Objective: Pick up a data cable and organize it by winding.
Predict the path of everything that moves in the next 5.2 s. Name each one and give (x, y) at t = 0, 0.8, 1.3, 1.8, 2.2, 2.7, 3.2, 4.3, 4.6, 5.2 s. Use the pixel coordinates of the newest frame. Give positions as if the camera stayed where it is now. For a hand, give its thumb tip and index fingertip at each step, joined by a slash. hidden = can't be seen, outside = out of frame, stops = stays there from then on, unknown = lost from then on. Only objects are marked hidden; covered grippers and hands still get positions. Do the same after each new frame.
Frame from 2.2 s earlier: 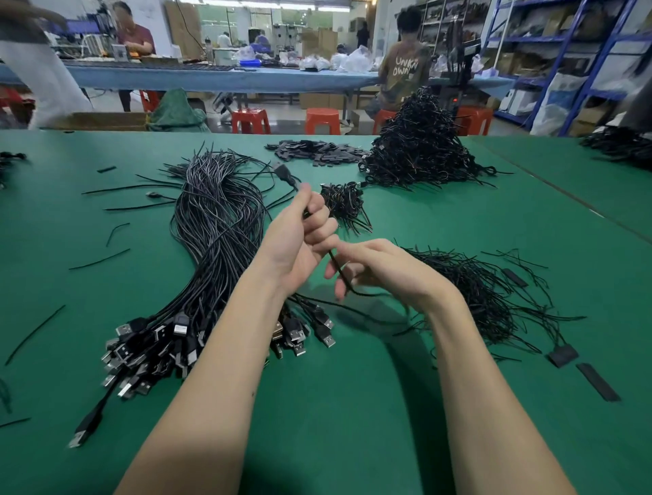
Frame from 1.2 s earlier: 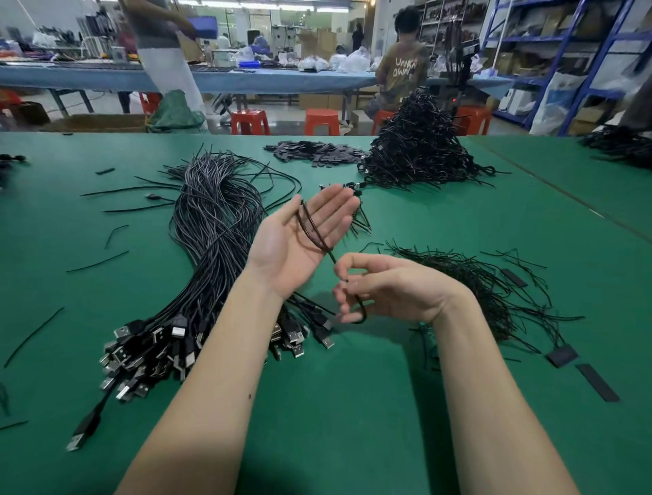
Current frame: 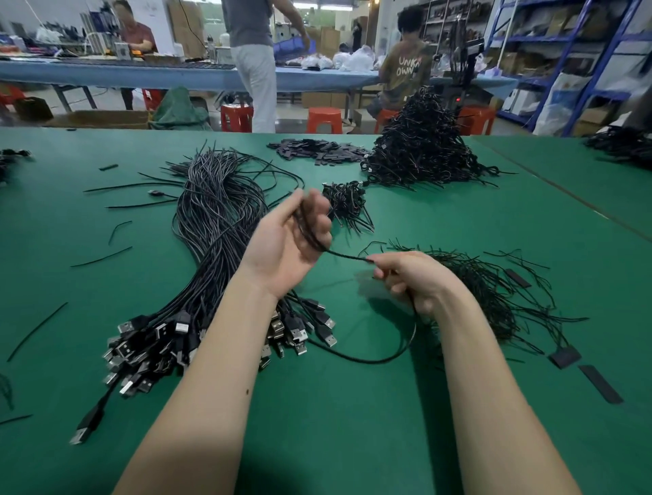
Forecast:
black USB cable: (318, 243) (306, 237) (331, 250) (340, 243) (336, 248) (347, 230) (360, 239) (337, 244) stops
black twist tie: hidden hidden hidden hidden hidden hidden hidden (383, 250) (382, 246) (359, 207)
left hand: (309, 191)/(324, 195) (315, 199)/(341, 210) (333, 223)/(360, 243) (327, 203)/(316, 223) (340, 204)/(340, 232) (346, 222)/(364, 224) (359, 237)/(364, 244) (328, 234)/(330, 235) stops
right hand: (373, 264)/(364, 266) (371, 277)/(377, 272) (357, 231)/(349, 216) (348, 237)/(336, 242) (347, 225)/(348, 228) (358, 219)/(351, 211) (358, 219)/(357, 228) (390, 252)/(387, 252) (387, 251)/(386, 252) (368, 204)/(376, 203)

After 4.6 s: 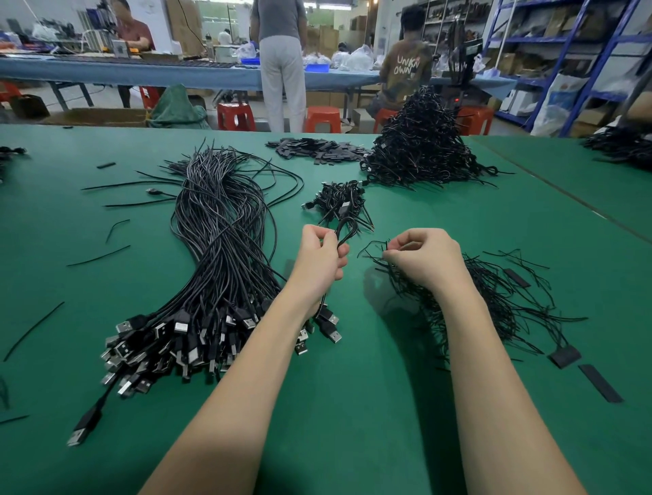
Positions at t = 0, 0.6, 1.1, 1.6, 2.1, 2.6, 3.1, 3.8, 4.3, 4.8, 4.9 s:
black USB cable: (338, 243) (340, 243) (338, 244) (345, 249) (368, 284) (363, 251) (363, 257) (348, 244) (347, 239) (343, 251) (344, 252)
black twist tie: (383, 246) (361, 207) (341, 239) (363, 244) (377, 275) (373, 238) (372, 248) (356, 239) (357, 232) (354, 230) (350, 236)
left hand: (329, 233)/(332, 236) (332, 235)/(335, 236) (331, 231)/(332, 238) (352, 232)/(349, 238) (375, 275)/(368, 281) (366, 252)/(362, 257) (368, 258)/(366, 261) (353, 245)/(358, 237) (352, 240)/(360, 233) (360, 232)/(374, 233) (348, 233)/(364, 240)
right hand: (388, 251)/(387, 251) (369, 203)/(377, 202) (346, 244)/(348, 244) (364, 250)/(362, 251) (377, 275)/(377, 273) (384, 216)/(381, 220) (371, 242)/(369, 247) (362, 243)/(358, 245) (359, 237)/(360, 244) (356, 232)/(356, 231) (355, 237)/(356, 237)

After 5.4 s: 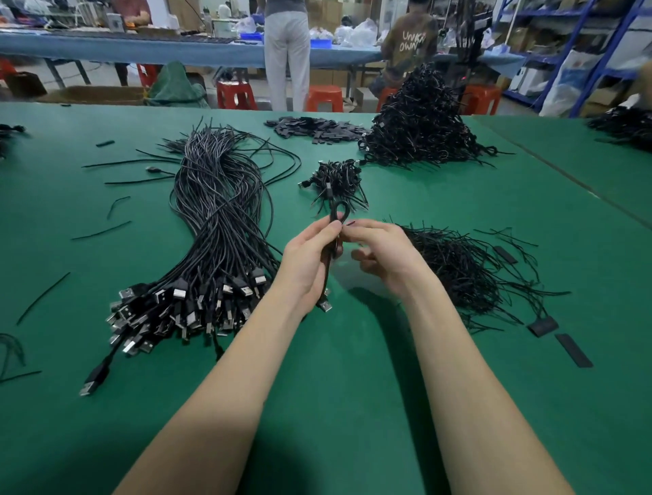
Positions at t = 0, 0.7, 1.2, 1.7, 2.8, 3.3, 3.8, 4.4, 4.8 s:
black USB cable: (334, 237) (328, 240) (326, 238) (322, 235) (324, 238) (332, 233) (338, 227) (343, 175) (336, 176)
black twist tie: (341, 229) (335, 232) (331, 236) (327, 231) (333, 237) (340, 229) (342, 228) hidden hidden
left hand: (341, 229)/(345, 217) (336, 227)/(339, 219) (332, 225)/(337, 218) (331, 222)/(334, 215) (333, 225)/(335, 226) (341, 223)/(345, 207) (347, 234)/(333, 220) (330, 186)/(334, 165) (343, 183)/(320, 164)
right hand: (343, 231)/(341, 229) (339, 231)/(338, 230) (338, 242)/(339, 229) (332, 226)/(340, 221) (338, 238)/(334, 226) (344, 223)/(343, 232) (354, 220)/(352, 222) (349, 222)/(341, 228) (348, 223)/(340, 228)

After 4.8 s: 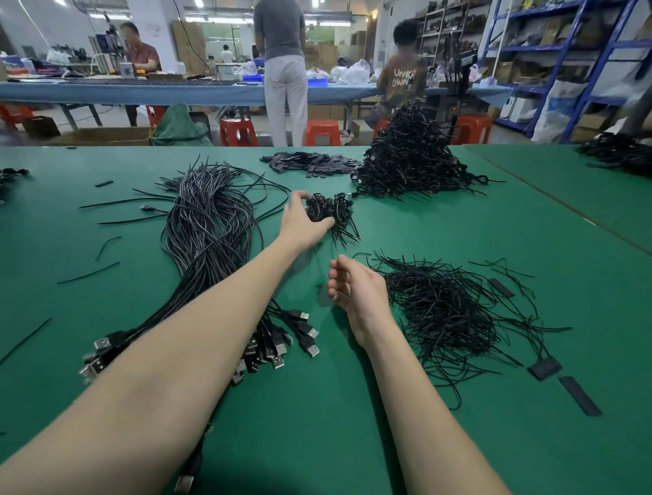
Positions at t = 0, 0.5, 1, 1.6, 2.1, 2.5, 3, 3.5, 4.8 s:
black USB cable: hidden hidden (302, 302) (346, 282) (333, 300) (362, 259) (312, 272) (321, 246) (298, 256)
left hand: (332, 219)/(309, 200) (310, 250)/(317, 270) (307, 252)/(316, 275) (347, 239)/(337, 267) (257, 220)/(246, 233) (332, 254)/(353, 286) (300, 217)/(306, 224) (314, 230)/(337, 250) (285, 223)/(307, 231)
right hand: (336, 260)/(327, 266) (300, 310)/(300, 308) (302, 313)/(305, 310) (374, 217)/(343, 234) (329, 298)/(325, 323) (365, 233)/(366, 233) (321, 293)/(335, 294) (338, 231)/(347, 244) (324, 289)/(314, 289)

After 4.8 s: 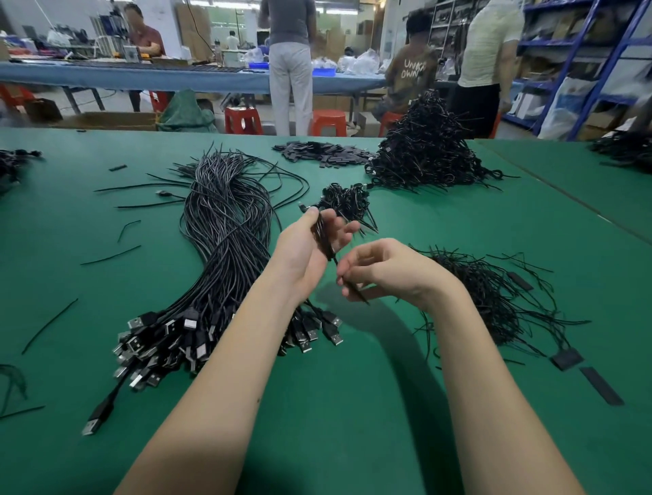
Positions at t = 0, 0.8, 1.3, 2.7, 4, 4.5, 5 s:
black USB cable: (325, 243) (341, 255) (350, 236) (338, 243) (338, 245) (362, 274) (354, 263)
black twist tie: hidden hidden hidden (374, 271) (350, 244) (372, 267) (354, 254)
left hand: (312, 210)/(335, 219) (343, 219)/(346, 242) (346, 230)/(353, 237) (326, 235)/(329, 236) (330, 232)/(329, 237) (365, 266)/(356, 271) (355, 258)/(349, 252)
right hand: (350, 276)/(341, 276) (350, 235)/(349, 239) (362, 233)/(354, 229) (377, 277)/(381, 274) (353, 251)/(354, 243) (370, 266)/(378, 249) (360, 253)/(369, 239)

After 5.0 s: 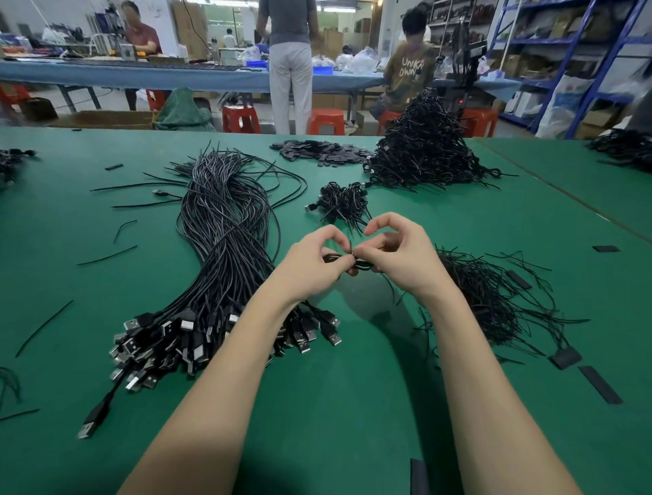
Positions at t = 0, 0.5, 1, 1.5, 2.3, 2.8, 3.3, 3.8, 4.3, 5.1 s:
black USB cable: (352, 262) (347, 255) (335, 250) (332, 243) (330, 246) (330, 246) (329, 242) (327, 248) (331, 242) (313, 238)
black twist tie: (352, 253) (355, 247) (345, 233) (344, 233) (341, 237) (341, 239) (340, 235) (337, 240) (345, 235) (319, 229)
left hand: (353, 257)/(348, 252) (353, 254)/(355, 247) (341, 232)/(339, 234) (341, 232)/(337, 227) (337, 234)/(333, 229) (339, 235)/(337, 230) (336, 231)/(333, 226) (334, 238)/(333, 236) (342, 233)/(336, 224) (315, 223)/(313, 221)
right hand: (359, 252)/(367, 238) (356, 244)/(361, 243) (351, 235)/(353, 234) (359, 239)/(352, 221) (345, 242)/(346, 245) (343, 241)/(343, 246) (339, 240)/(342, 242) (343, 243)/(346, 239) (340, 238)/(342, 243) (329, 191)/(320, 212)

